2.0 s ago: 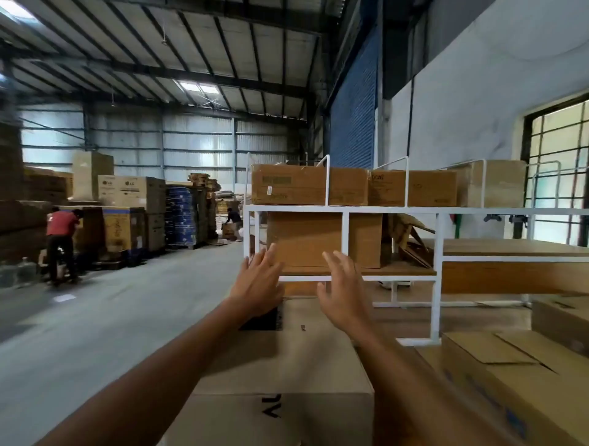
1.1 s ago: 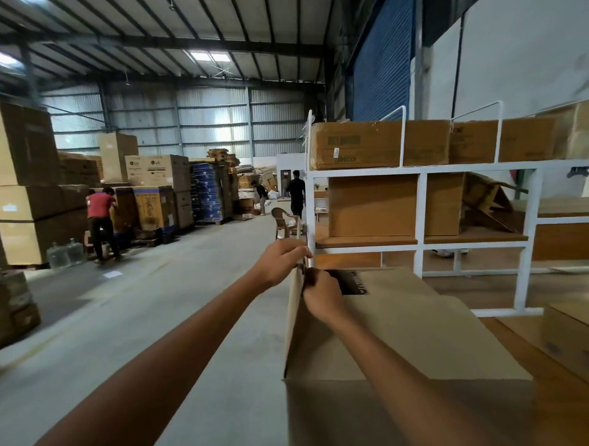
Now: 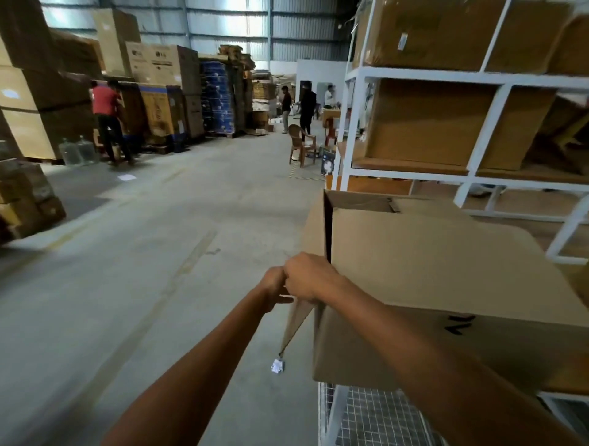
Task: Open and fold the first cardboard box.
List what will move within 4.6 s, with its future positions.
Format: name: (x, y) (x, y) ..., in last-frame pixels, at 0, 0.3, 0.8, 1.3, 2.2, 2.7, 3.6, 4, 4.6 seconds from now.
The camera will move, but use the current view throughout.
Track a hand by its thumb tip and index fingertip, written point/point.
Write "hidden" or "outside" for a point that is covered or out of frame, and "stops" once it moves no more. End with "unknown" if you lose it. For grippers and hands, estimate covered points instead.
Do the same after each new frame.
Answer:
large plain cardboard box: (423, 294) (433, 292) (430, 299) (454, 311) (444, 314) (420, 291) (403, 270) (406, 265) (401, 278)
left hand: (292, 274)/(300, 277) (322, 213)/(329, 217) (393, 198)/(388, 190) (380, 158)/(401, 186) (427, 394)/(423, 356) (411, 344)/(398, 303) (498, 237)/(497, 216) (551, 255)/(546, 249) (555, 261)/(529, 270)
right hand: (292, 279)/(293, 280) (319, 228)/(318, 220) (425, 208)/(416, 176) (443, 225)/(453, 196) outside/(484, 394) (473, 357)/(450, 314) (498, 251)/(496, 228) (576, 259)/(574, 247) (569, 272)/(550, 271)

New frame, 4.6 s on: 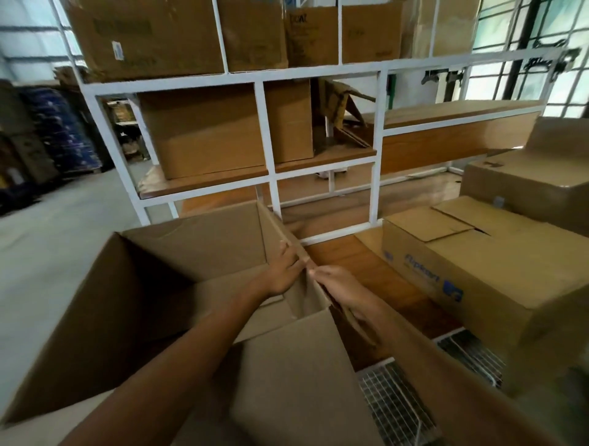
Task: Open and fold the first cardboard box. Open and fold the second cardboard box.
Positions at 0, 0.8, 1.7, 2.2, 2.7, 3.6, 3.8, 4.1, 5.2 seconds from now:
large plain cardboard box: (198, 317) (169, 358) (361, 292) stops
Flipkart cardboard box with blue logo: (488, 271) (488, 271) (488, 271) (482, 266) (476, 269) (495, 265) (505, 251) (498, 254) (483, 246)
left hand: (307, 256)/(300, 268) (245, 371)/(217, 359) (422, 264)/(425, 268) (470, 259)/(465, 258) (461, 259)/(439, 245) (466, 249)/(462, 256) (482, 244)/(470, 251) (487, 210)/(476, 217) (461, 260)/(475, 264)
right hand: (309, 268)/(300, 270) (268, 328)/(277, 334) (455, 277)/(460, 256) (549, 293)/(547, 282) (559, 265)/(560, 259) outside outside (578, 179)/(552, 186) (499, 243)/(509, 247)

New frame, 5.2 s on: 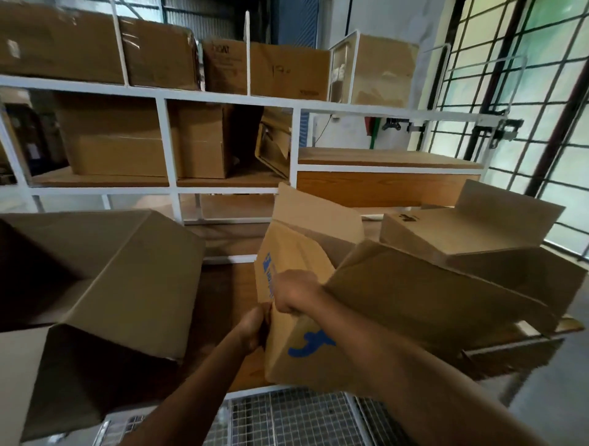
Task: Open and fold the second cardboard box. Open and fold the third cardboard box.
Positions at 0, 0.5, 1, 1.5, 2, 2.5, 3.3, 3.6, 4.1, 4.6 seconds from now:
Flipkart cardboard box with blue logo: (341, 299) (323, 312) (331, 326) (341, 329) (345, 319) (333, 317) (319, 318) (298, 319) (262, 314) (253, 305)
medium cardboard box with black mark: (469, 244) (469, 244) (469, 244) (469, 244) (469, 244) (469, 244) (469, 244) (469, 244) (469, 244) (463, 263)
left hand: (274, 308)/(284, 315) (259, 304)/(271, 302) (324, 372)/(326, 354) (317, 351)/(315, 332) (289, 292)/(291, 295) (260, 315)/(249, 321) (264, 307)/(263, 299) (349, 302)/(349, 288) (393, 299)/(377, 309) (425, 233)/(419, 231)

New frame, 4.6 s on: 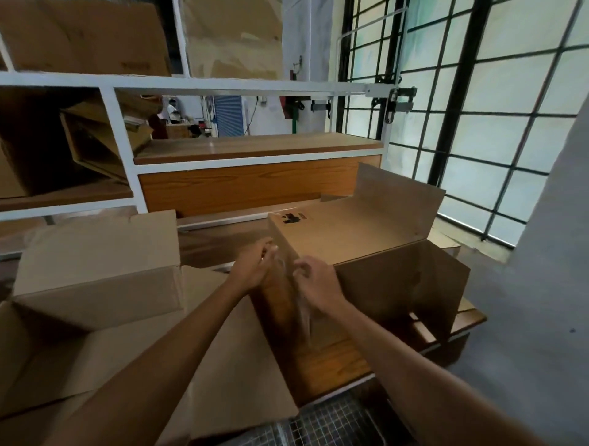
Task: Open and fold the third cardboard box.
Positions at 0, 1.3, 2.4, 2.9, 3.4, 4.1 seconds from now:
medium cardboard box with black mark: (359, 262) (350, 267) (318, 275) (318, 289) (313, 283) (317, 278)
left hand: (275, 245)/(275, 241) (320, 243)/(309, 250) (287, 214)/(289, 218) (228, 265)/(239, 274) (281, 247)/(273, 267) (275, 241)/(271, 248)
right hand: (293, 273)/(291, 268) (428, 235)/(427, 237) (288, 232)/(289, 236) (315, 250)/(328, 258) (335, 243)/(342, 250) (353, 231)/(347, 236)

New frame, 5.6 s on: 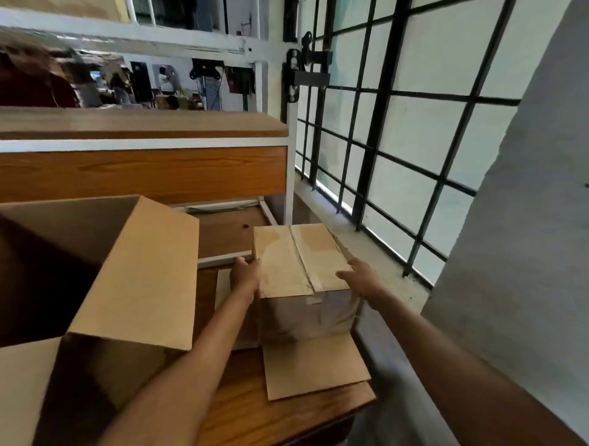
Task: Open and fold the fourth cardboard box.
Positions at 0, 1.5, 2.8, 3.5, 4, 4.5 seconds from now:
small taped cardboard box with handling symbols: (302, 285) (316, 272) (297, 247) (310, 299) (322, 302) (323, 302)
left hand: (259, 259)/(251, 261) (241, 234)/(265, 240) (250, 268)/(241, 252) (270, 340)/(266, 345) (288, 283)/(283, 277) (308, 284)/(306, 278)
right hand: (336, 273)/(345, 260) (360, 251)/(370, 234) (355, 255)/(352, 228) (359, 316)/(364, 315) (354, 288)/(354, 289) (360, 242)/(357, 258)

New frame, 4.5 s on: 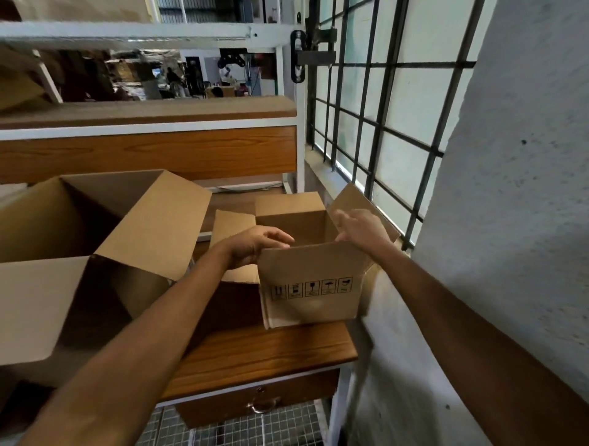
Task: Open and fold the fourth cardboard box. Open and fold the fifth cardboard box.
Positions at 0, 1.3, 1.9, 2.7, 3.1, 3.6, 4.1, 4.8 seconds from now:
left hand: (288, 244)/(291, 241) (272, 230)/(268, 209) (266, 224)/(266, 216) (275, 249)/(257, 227) (228, 211)/(213, 176) outside outside outside
right hand: (338, 209)/(337, 224) (313, 220)/(314, 203) (317, 221)/(314, 206) (299, 259)/(294, 237) (267, 220)/(272, 192) outside outside outside

